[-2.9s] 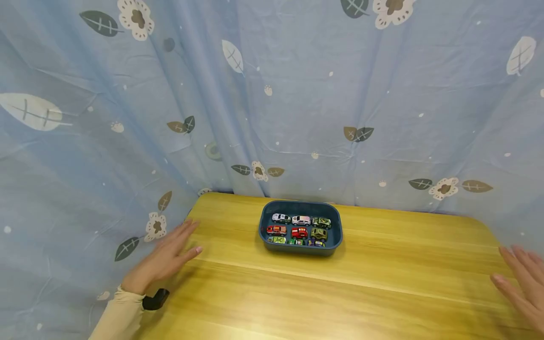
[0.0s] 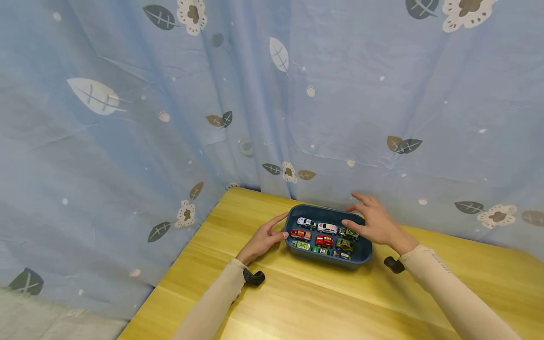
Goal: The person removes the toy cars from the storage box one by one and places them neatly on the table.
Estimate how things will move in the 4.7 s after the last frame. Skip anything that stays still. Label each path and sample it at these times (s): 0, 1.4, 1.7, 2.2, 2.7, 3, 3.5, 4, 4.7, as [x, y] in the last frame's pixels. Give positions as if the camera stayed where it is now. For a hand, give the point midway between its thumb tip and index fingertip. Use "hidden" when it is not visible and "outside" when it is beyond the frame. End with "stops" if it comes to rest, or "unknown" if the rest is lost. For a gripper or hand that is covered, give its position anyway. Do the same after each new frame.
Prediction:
white and black toy police car: [307, 223] [307, 223] [307, 223] [307, 223] [304, 222] [304, 221] [305, 217] [317, 206] [370, 201]
right hand: [343, 217] [314, 217] [311, 220] [306, 223] [305, 225] [304, 226] [306, 219] [318, 209] [371, 204]

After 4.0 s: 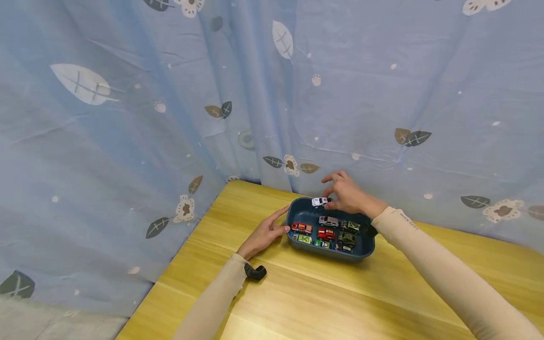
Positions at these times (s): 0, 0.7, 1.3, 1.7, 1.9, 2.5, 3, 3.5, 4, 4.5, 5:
white and black toy police car: [320, 201] [377, 196] [398, 222] [400, 231] [400, 233] [400, 236] stops
right hand: [322, 204] [377, 200] [398, 225] [399, 234] [400, 235] [399, 239] [396, 240] [390, 236] [374, 213] [333, 215] [311, 222]

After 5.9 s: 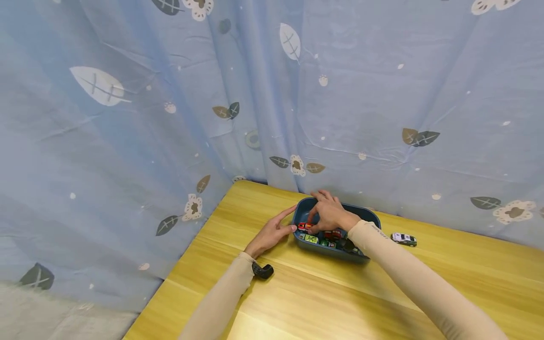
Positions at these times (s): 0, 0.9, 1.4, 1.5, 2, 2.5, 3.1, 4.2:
red and orange toy race car: [305, 227] [306, 225] [328, 215] [336, 212] [383, 223] [411, 240] [415, 248] [409, 255]
right hand: [307, 230] [308, 228] [328, 216] [337, 216] [382, 227] [410, 245] [413, 253] [407, 258]

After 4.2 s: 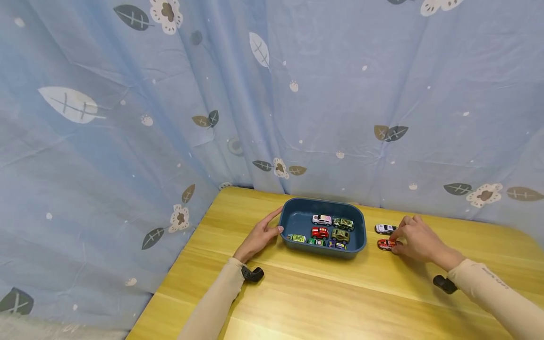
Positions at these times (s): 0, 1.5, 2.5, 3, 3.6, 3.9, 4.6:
lime green and silver toy car: [297, 238] [297, 238] [297, 238] [297, 238] [296, 236] [297, 227] [367, 223]
right hand: [389, 248] [325, 219] [300, 237] [299, 240] [299, 239] [300, 232] [370, 229]

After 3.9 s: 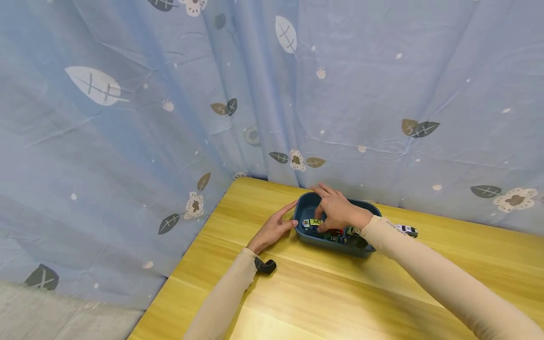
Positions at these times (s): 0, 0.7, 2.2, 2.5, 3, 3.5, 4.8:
lime green and silver toy car: [312, 223] [388, 224] [412, 263] stops
right hand: [315, 228] [390, 230] [416, 267] [416, 268] [415, 268] [414, 262] [340, 211]

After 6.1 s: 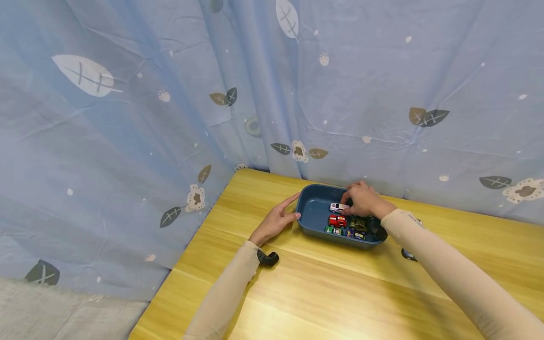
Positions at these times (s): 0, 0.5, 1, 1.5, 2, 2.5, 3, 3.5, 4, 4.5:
white and pink toy car: [339, 208] [344, 200] [392, 199] [454, 217] [457, 227] [450, 231] [447, 229] [446, 229] [446, 229] [450, 232]
right hand: [340, 210] [344, 202] [393, 203] [455, 220] [460, 229] [452, 231] [449, 231] [447, 231] [444, 227] [432, 204]

